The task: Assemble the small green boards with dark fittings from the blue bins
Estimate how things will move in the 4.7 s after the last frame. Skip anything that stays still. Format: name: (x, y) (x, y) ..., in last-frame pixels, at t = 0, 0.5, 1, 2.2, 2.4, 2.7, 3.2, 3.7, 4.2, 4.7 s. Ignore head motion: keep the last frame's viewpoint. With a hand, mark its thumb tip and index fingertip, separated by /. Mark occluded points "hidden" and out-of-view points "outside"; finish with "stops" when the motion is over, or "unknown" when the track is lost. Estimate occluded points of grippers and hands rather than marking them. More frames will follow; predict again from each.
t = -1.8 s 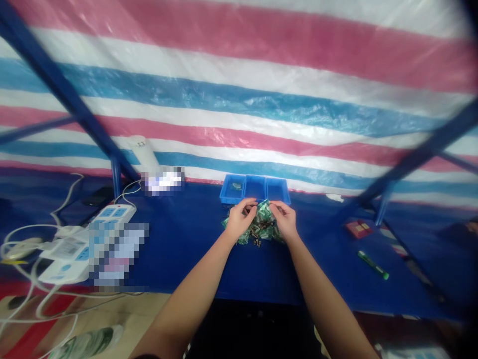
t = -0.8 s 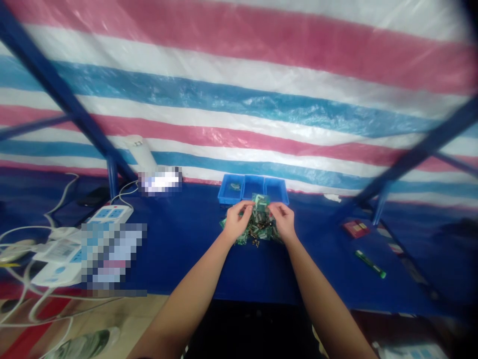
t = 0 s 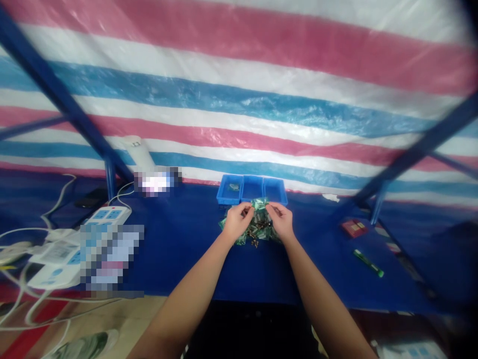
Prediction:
small green circuit board in clear bag: (259, 205) (258, 204) (259, 205) (260, 208) (258, 205) (258, 203) (231, 184) (232, 189) stops
left hand: (252, 209)/(252, 208) (251, 208)/(252, 208) (251, 207)/(251, 208) (255, 210)/(256, 206) (253, 209)/(255, 203) (252, 209)/(254, 204) (232, 197)/(228, 189) (249, 211)/(252, 207) (253, 211)/(255, 205) (251, 208)/(252, 208)
right hand: (268, 207)/(267, 206) (266, 208)/(265, 206) (266, 207)/(266, 207) (268, 208)/(263, 206) (267, 208)/(264, 205) (264, 211)/(263, 208) (265, 209)/(263, 207) (258, 219)/(258, 211) (261, 213)/(262, 200) (264, 208)/(263, 206)

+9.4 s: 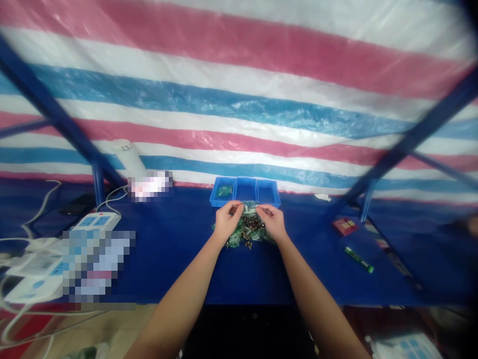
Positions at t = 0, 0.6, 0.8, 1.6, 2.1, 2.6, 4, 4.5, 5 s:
small green circuit board in clear bag: (249, 207) (252, 210) (253, 207) (251, 204) (253, 208) (252, 211) (225, 192) stops
left hand: (243, 207)/(242, 206) (246, 211)/(246, 209) (247, 212)/(247, 208) (246, 211)/(240, 201) (246, 211)/(247, 206) (246, 212)/(247, 209) (227, 203)/(229, 200) (238, 208)/(242, 206) (242, 211)/(246, 208)
right hand: (258, 210)/(257, 208) (259, 209)/(258, 207) (260, 208)/(259, 207) (258, 210)/(258, 208) (261, 208)/(260, 207) (259, 209)/(258, 206) (249, 221)/(247, 217) stops

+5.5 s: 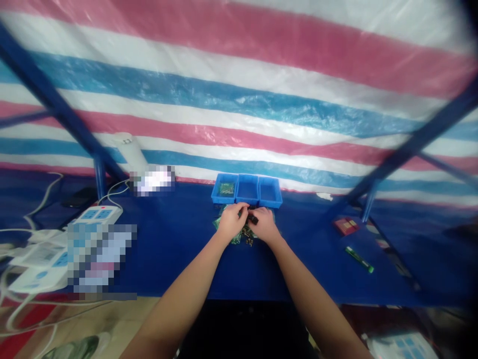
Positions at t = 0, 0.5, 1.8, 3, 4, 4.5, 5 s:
right hand: (250, 220)/(245, 213) (251, 221)/(244, 216) (255, 210)/(256, 204) (254, 211)/(253, 207) stops

